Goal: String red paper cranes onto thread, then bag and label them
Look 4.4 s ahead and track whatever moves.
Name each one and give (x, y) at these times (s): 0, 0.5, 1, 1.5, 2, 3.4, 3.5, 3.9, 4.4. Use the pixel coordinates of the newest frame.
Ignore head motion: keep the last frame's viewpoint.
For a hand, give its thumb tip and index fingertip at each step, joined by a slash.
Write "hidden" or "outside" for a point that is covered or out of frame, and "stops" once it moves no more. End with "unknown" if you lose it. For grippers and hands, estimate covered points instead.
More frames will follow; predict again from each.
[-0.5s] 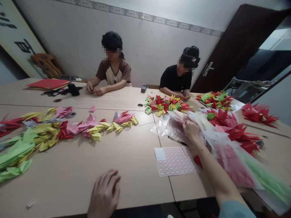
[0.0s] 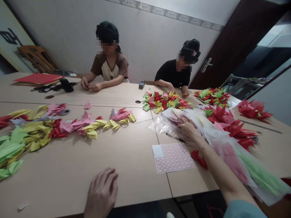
clear plastic zip bag: hidden hidden (178, 122) (143, 131) (123, 175) (130, 158) (128, 160) (123, 168) (129, 159)
left hand: (114, 181)/(117, 175) (114, 181)/(118, 175) (115, 180)/(118, 175) (130, 155)/(131, 146) (118, 145)/(119, 146) (128, 144)/(129, 147) (126, 146)/(127, 148) (122, 144)/(123, 145) (125, 137)/(126, 138)

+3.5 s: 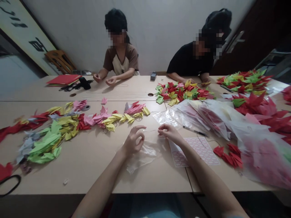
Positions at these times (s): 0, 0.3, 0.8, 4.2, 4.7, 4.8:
clear plastic zip bag: (145, 151) (140, 158) (144, 151) (139, 151) stops
string of yellow paper cranes: (69, 128) (69, 128) (69, 128) (66, 132) (65, 135) (71, 137)
left hand: (141, 138)/(143, 140) (138, 136)/(139, 137) (140, 130)/(141, 131) (77, 138)/(77, 136) (71, 137)/(70, 138) (76, 140)/(77, 140)
right hand: (158, 131)/(160, 131) (157, 134)/(159, 136) (153, 138)/(147, 126) unknown

